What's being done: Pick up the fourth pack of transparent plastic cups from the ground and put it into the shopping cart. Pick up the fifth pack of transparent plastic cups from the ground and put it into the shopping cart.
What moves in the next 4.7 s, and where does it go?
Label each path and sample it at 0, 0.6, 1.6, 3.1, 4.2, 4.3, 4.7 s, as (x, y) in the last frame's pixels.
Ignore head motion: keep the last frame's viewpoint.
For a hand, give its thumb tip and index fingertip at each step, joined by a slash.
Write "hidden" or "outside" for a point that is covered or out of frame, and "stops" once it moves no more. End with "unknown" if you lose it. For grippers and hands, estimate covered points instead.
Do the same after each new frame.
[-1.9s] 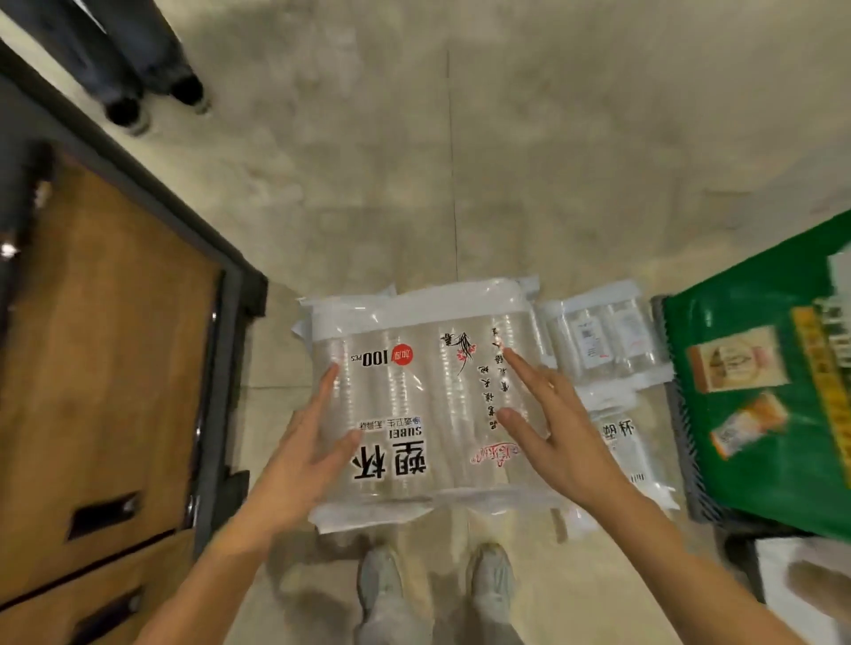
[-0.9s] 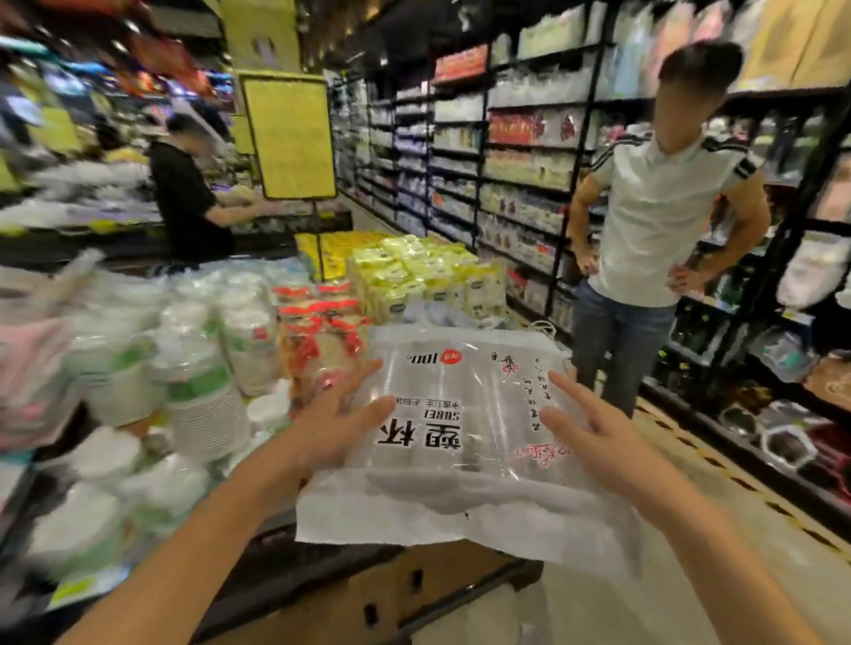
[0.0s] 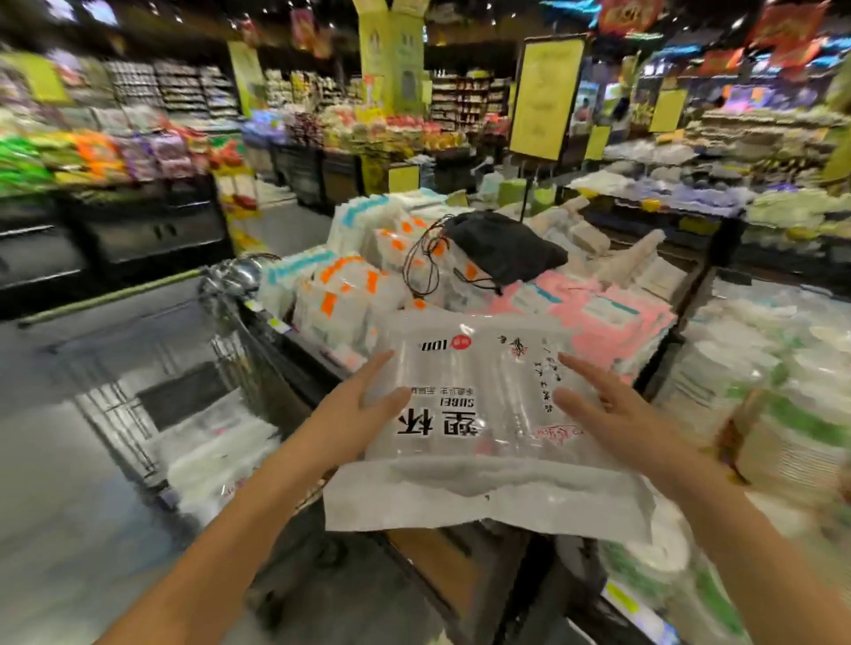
pack of transparent plastic cups: (481, 415) (320, 350) (192, 391) (191, 408) hidden hidden hidden
left hand: (406, 378)/(389, 340) (252, 366)/(221, 344) (165, 422)/(143, 410) (79, 372)/(74, 370) unknown
right hand: (550, 385)/(551, 349) (361, 326)/(353, 304) (237, 379)/(234, 363) (143, 347)/(137, 342) outside unknown

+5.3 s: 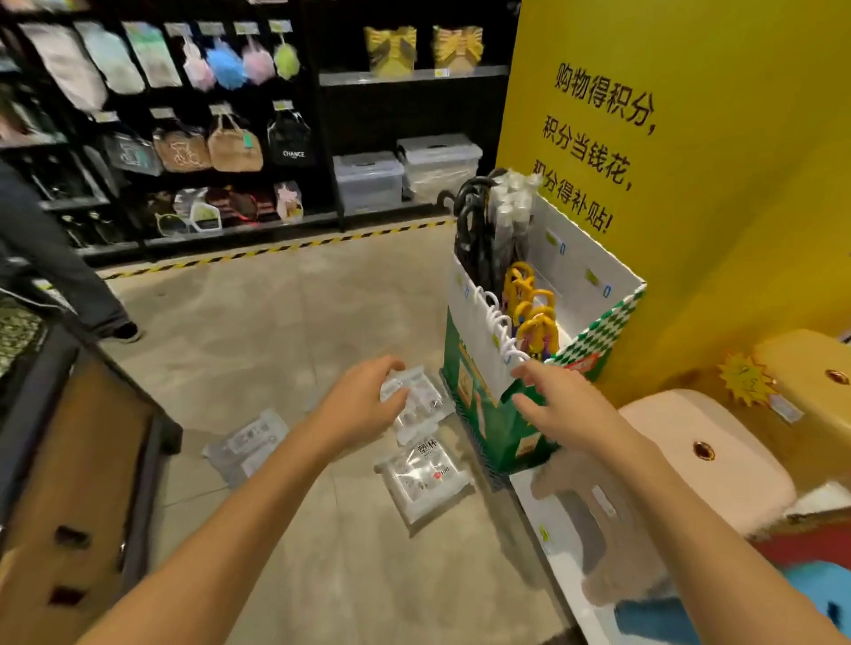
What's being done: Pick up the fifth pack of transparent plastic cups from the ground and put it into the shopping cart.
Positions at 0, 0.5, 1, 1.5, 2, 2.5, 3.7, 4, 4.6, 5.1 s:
pack of transparent plastic cups: (425, 479) (425, 479) (425, 479) (420, 471) (370, 386) (297, 208) outside hidden hidden hidden
left hand: (406, 388)/(404, 366) (375, 355)/(373, 343) (379, 434)/(371, 424) (410, 486)/(397, 470) (353, 405)/(337, 390) (257, 221)/(230, 200) unknown
right hand: (510, 395)/(509, 370) (443, 347)/(441, 335) (434, 413)/(435, 403) (443, 465)/(437, 445) (400, 379)/(395, 361) (344, 196)/(335, 169) outside unknown

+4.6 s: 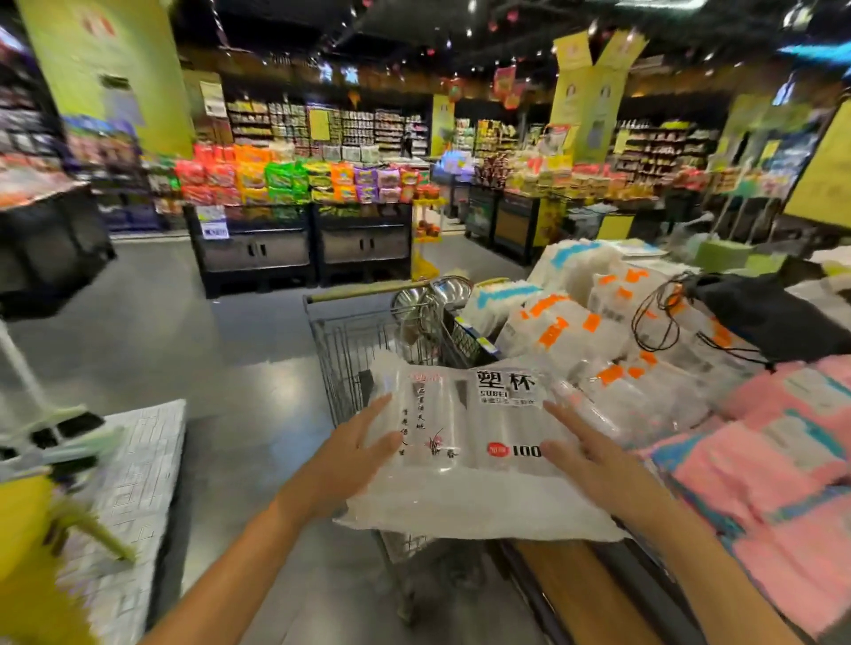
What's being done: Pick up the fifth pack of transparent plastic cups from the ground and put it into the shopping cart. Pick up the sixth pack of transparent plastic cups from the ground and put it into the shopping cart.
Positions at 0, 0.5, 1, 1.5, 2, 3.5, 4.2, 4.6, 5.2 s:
pack of transparent plastic cups: (468, 443) (448, 373) (409, 329) (401, 350) (408, 410) (417, 334) hidden hidden hidden
left hand: (404, 431)/(396, 392) (396, 376)/(385, 349) (370, 332)/(363, 312) (373, 353)/(362, 339) (385, 411)/(375, 394) (489, 292)/(492, 293) outside outside unknown
right hand: (540, 439)/(540, 397) (494, 358)/(489, 334) (449, 321)/(446, 305) (430, 341)/(425, 326) (431, 399)/(425, 381) (531, 301)/(537, 303) outside unknown

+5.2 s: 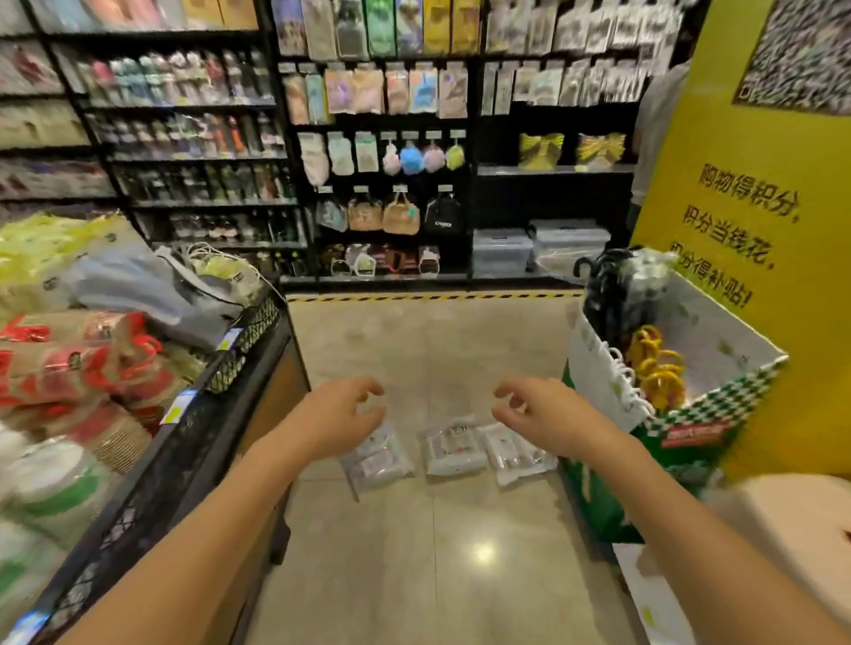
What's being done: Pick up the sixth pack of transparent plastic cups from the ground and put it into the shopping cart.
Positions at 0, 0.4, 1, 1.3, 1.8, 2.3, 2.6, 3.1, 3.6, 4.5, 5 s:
pack of transparent plastic cups: (455, 450) (455, 450) (455, 450) (455, 450) (455, 450) (450, 448) (438, 397) (398, 251) (343, 228) (12, 581) outside
left hand: (385, 403)/(384, 386) (446, 359)/(441, 350) (446, 307)/(444, 302) (447, 311)/(446, 304) (438, 397)/(432, 388) (437, 449)/(430, 437) (423, 400)/(415, 387) (380, 250)/(367, 236) (336, 234)/(311, 219) outside unknown
right hand: (490, 406)/(492, 393) (541, 353)/(539, 345) (509, 305)/(510, 301) (500, 314)/(501, 309) (482, 397)/(481, 392) (471, 442)/(470, 431) (460, 386)/(459, 376) (423, 243)/(420, 224) (363, 211)/(348, 192) (37, 459)/outside unknown

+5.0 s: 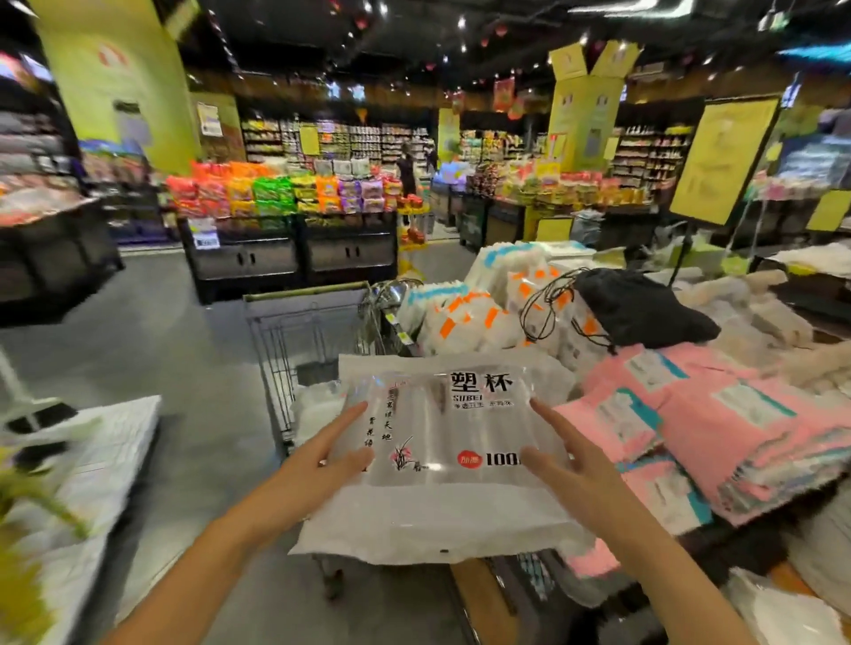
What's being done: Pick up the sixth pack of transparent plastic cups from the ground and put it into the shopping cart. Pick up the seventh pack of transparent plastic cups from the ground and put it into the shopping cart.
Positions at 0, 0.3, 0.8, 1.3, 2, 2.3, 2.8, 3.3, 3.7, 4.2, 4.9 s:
pack of transparent plastic cups: (449, 452) (394, 405) (329, 349) (334, 389) (343, 428) (347, 426) (347, 426) hidden hidden hidden hidden
left hand: (375, 449)/(373, 400) (336, 402)/(327, 367) (283, 349)/(281, 327) (307, 402)/(300, 383) (325, 439)/(317, 426) (320, 371)/(316, 368) (339, 281)/(349, 274) (413, 375)/(448, 365) outside unknown
right hand: (521, 445)/(529, 397) (452, 389)/(453, 352) (370, 342)/(375, 318) (363, 384)/(365, 363) (370, 428)/(370, 407) (360, 365)/(362, 359) (355, 280)/(371, 281) (427, 406)/(459, 412) unknown

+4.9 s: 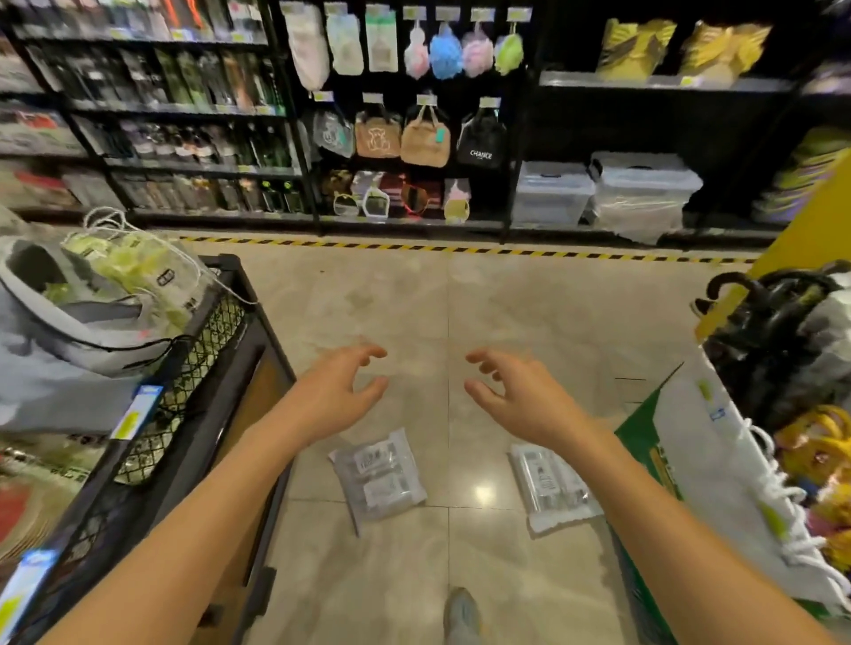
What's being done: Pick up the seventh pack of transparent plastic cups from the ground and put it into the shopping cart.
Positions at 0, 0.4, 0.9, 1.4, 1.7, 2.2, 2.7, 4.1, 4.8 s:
pack of transparent plastic cups: (379, 477) (379, 477) (379, 477) (385, 472) (390, 468) (467, 337) (640, 187) hidden hidden
left hand: (390, 372)/(387, 343) (376, 341)/(380, 321) (374, 387)/(383, 376) (372, 450)/(383, 437) (376, 443)/(387, 430) (443, 300)/(451, 284) (607, 99)/(627, 76) unknown
right hand: (466, 377)/(468, 353) (437, 349)/(440, 336) (399, 441)/(413, 432) (390, 486)/(412, 482) (402, 480)/(423, 471) (509, 331)/(527, 318) (783, 140)/(841, 111) unknown

